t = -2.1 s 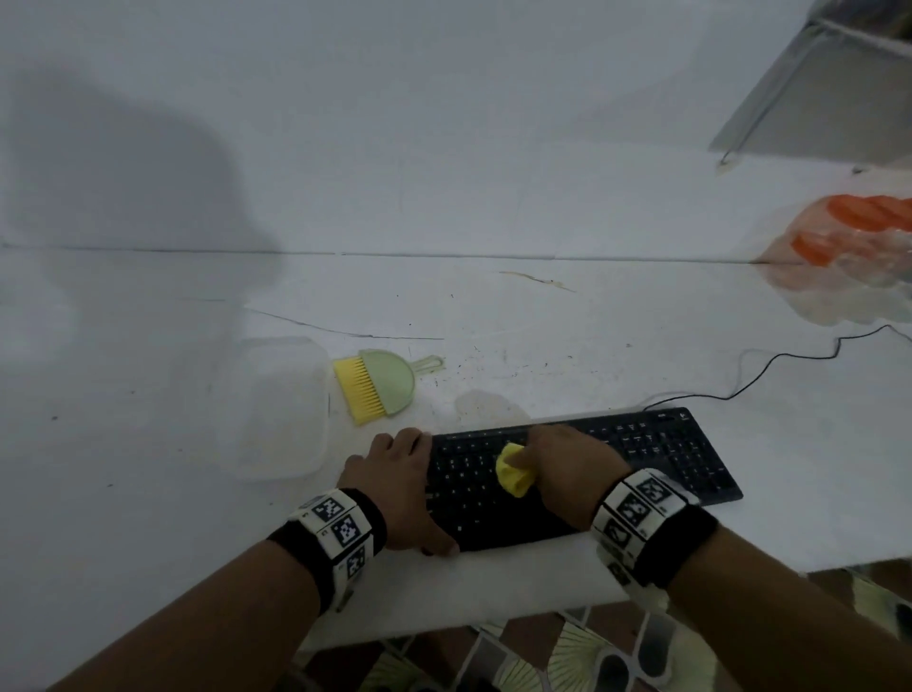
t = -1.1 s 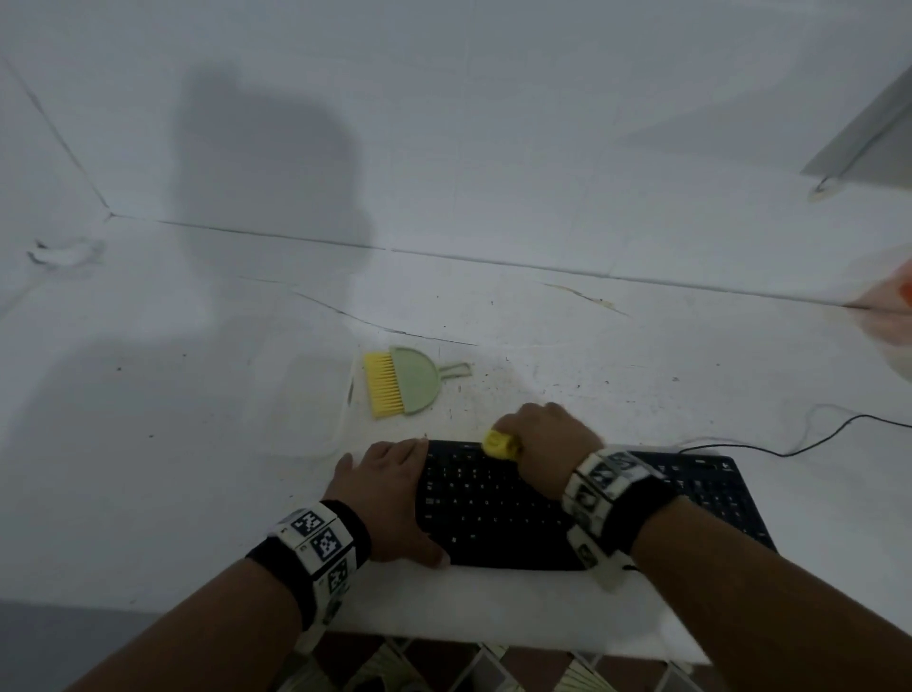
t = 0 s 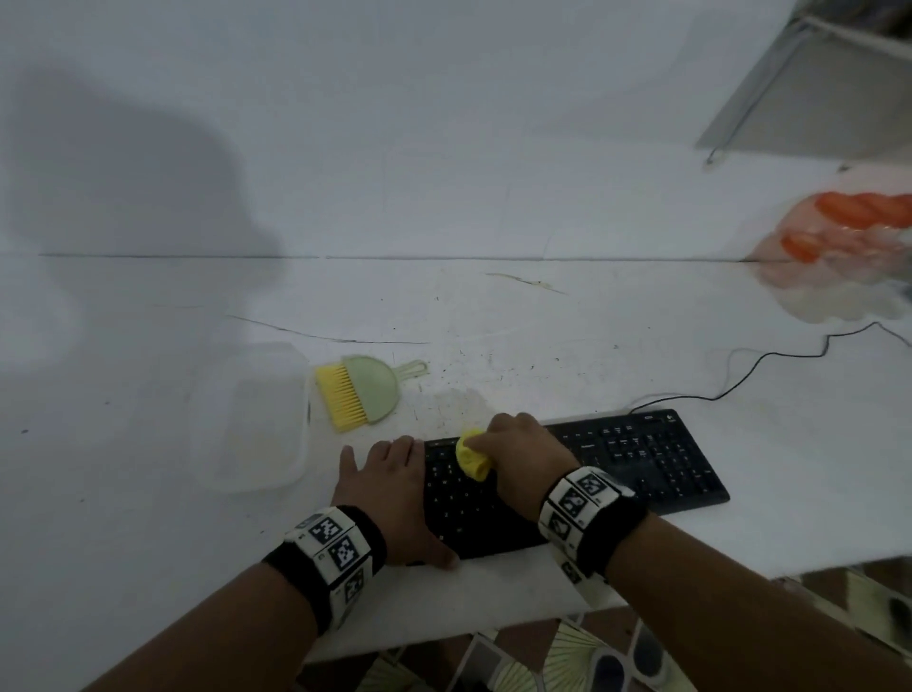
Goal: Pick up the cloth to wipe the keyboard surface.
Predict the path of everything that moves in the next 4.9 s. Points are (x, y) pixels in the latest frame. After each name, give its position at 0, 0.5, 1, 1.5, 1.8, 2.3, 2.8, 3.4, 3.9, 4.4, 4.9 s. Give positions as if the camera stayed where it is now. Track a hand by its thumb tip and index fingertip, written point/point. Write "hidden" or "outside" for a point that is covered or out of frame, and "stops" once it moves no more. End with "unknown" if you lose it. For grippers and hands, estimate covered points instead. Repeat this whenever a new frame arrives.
yellow cloth: (472, 455) (499, 457) (545, 446) (611, 425) (615, 460) (648, 495) (636, 455) (647, 496) (634, 485) (604, 505) (554, 510)
left hand: (458, 557)/(421, 436) (485, 555)/(453, 432) (507, 549)/(467, 437) (548, 543)/(499, 429) (550, 549)/(500, 442) (551, 548)/(500, 443) (551, 549)/(502, 443) (553, 551)/(502, 441) (554, 549)/(501, 434) (513, 560)/(462, 437) (514, 561)/(463, 437)
right hand: (504, 463)/(467, 447) (529, 472)/(493, 449) (576, 460)/(540, 439) (634, 434)/(607, 422) (647, 482)/(618, 470) (675, 502)/(647, 501) (671, 465)/(631, 456) (680, 501)/(638, 491) (664, 506)/(634, 486) (630, 532)/(608, 515) (577, 551)/(547, 526)

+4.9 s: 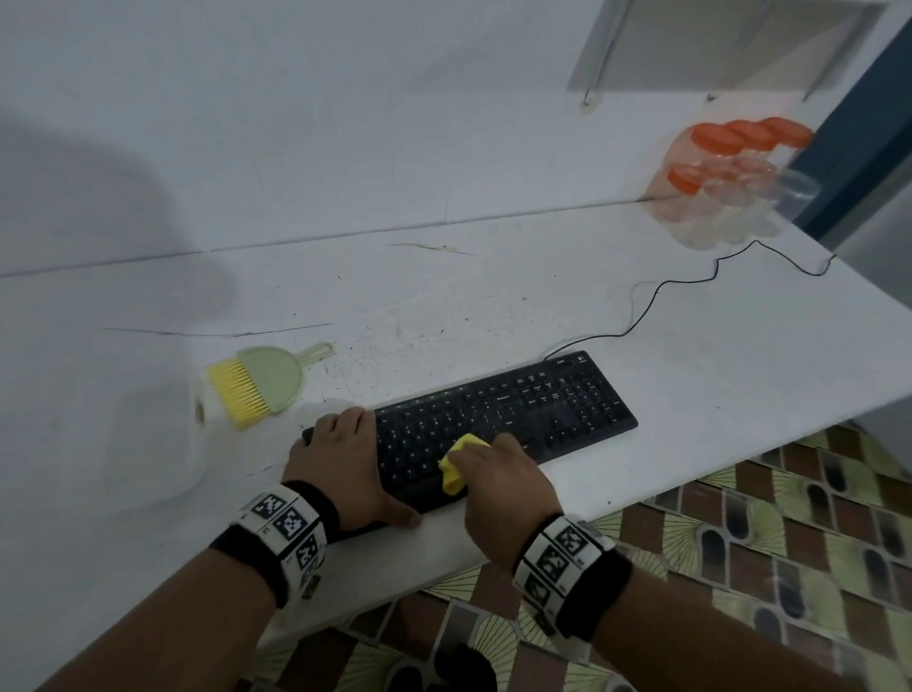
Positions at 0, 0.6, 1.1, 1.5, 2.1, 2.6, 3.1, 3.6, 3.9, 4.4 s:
yellow cloth: (459, 462) (463, 419) (501, 427) (554, 440) (621, 448) (619, 433) (611, 435) (577, 411) (595, 404) (563, 432)
left hand: (426, 518)/(371, 410) (425, 519)/(376, 412) (444, 514)/(392, 410) (504, 491)/(449, 405) (503, 490)/(449, 403) (559, 472)/(494, 380) stops
right hand: (482, 496)/(454, 479) (470, 451)/(455, 432) (527, 463)/(495, 429) (590, 498)/(553, 460) (654, 476)/(613, 454) (651, 444)/(615, 444) (651, 459)/(621, 462) (619, 428)/(586, 423) (623, 407)/(599, 409) (591, 442)/(557, 437)

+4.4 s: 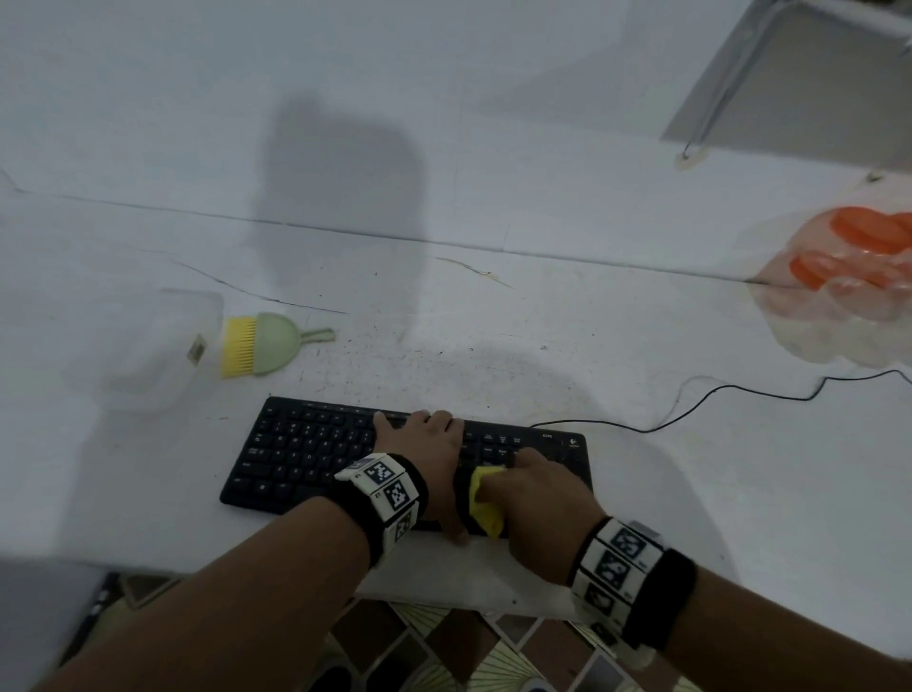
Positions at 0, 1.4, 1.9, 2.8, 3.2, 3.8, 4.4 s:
yellow cloth: (486, 499) (571, 423) (586, 457) (571, 473) (548, 462) (517, 512) (476, 495)
left hand: (468, 542)/(458, 421) (497, 544)/(493, 424) (498, 546)/(492, 426) (497, 550)/(488, 430) (496, 548)/(488, 427) (495, 544)/(488, 425) (472, 540)/(461, 413)
right hand: (510, 524)/(479, 502) (597, 446)/(562, 415) (597, 452)/(596, 468) (582, 475)/(584, 489) (560, 460)/(553, 470) (530, 526)/(519, 512) (500, 515)/(477, 479)

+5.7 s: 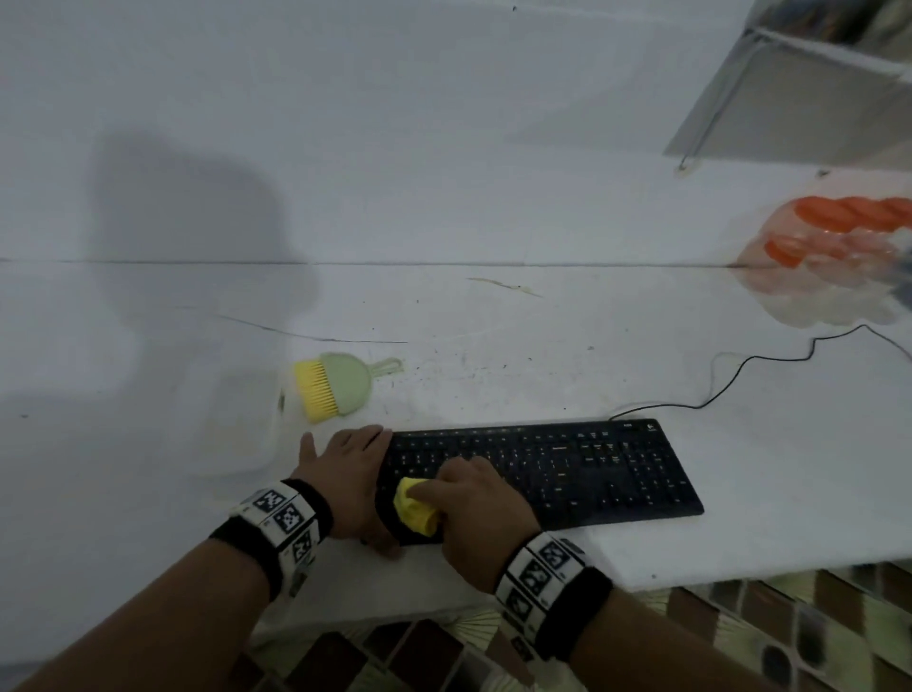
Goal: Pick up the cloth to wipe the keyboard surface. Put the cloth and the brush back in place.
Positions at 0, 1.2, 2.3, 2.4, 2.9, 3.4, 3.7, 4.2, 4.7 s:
yellow cloth: (415, 507) (431, 427) (618, 413) (579, 429) (413, 490) (215, 401) (127, 375) (181, 330) (254, 392)
left hand: (406, 551)/(385, 427) (378, 555)/(366, 430) (432, 525)/(403, 422) (466, 478)/(442, 404) (387, 508)/(371, 481) (154, 411)/(131, 388) (127, 333)/(135, 324) (115, 309)/(111, 299) (191, 380)/(179, 337)
right hand: (449, 523)/(414, 490) (444, 436)/(430, 417) (630, 409)/(633, 387) (591, 416)/(589, 401) (402, 414)/(397, 418) (280, 356)/(279, 328) (132, 392)/(153, 347) (255, 275)/(244, 294) (295, 350)/(312, 304)

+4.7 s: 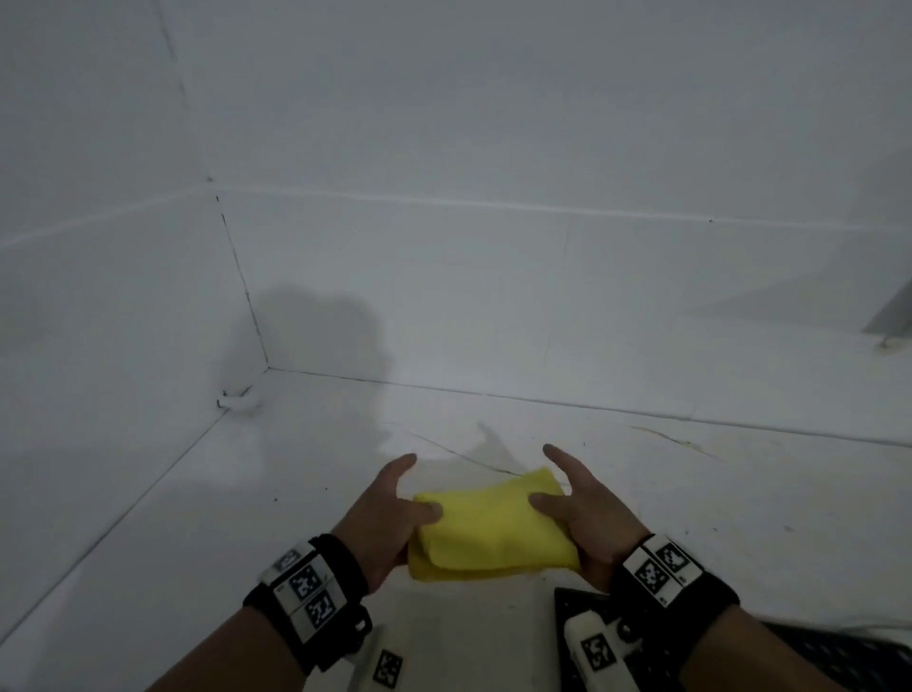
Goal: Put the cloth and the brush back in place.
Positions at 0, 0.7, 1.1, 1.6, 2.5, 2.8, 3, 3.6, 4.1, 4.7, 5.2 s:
yellow cloth: (489, 528) (462, 483) (444, 500) (432, 489) (418, 511) (412, 508) (418, 508) (435, 519) stops
green brush with yellow bristles: (517, 521) (517, 521) (517, 521) (517, 521) (517, 521) (517, 521) (517, 521) (523, 519) (504, 462) (454, 504) (449, 509)
left hand: (442, 507)/(428, 464) (427, 474)/(428, 476) (453, 517)/(447, 504) (430, 510)/(426, 473) (394, 538)/(389, 516) (393, 541)/(392, 515) (393, 539)/(392, 513) (408, 540)/(407, 514) (416, 538)/(413, 515) stops
right hand: (529, 496)/(536, 452) (507, 474)/(501, 473) (472, 488)/(480, 468) (462, 489)/(471, 464) (417, 564)/(438, 498) (415, 547)/(433, 489) (426, 576)/(437, 510) (554, 515)/(546, 507) (529, 497)/(551, 520) (441, 531)/(460, 534) (470, 511)/(478, 525)

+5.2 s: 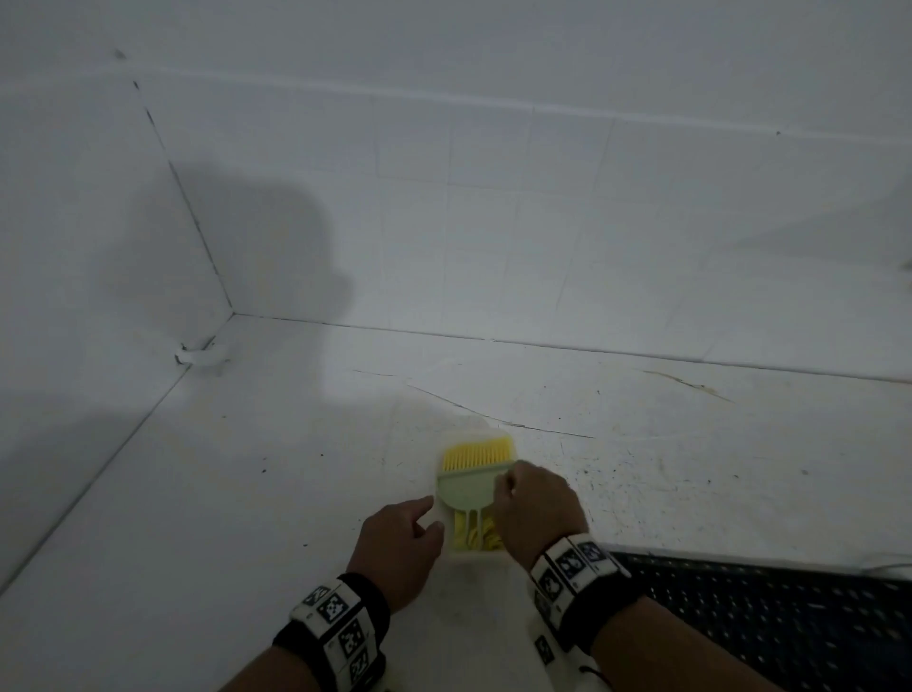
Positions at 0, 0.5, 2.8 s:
green brush with yellow bristles: (475, 479) (339, 490) (378, 497)
clear plastic container: (475, 517) (353, 526) (386, 519)
black wired keyboard: (770, 625) (770, 625) (856, 496)
left hand: (440, 511)/(430, 482) (296, 537)/(290, 521) (554, 445)/(550, 476)
right hand: (499, 480)/(507, 494) (396, 503)/(399, 503) (827, 476)/(825, 507)

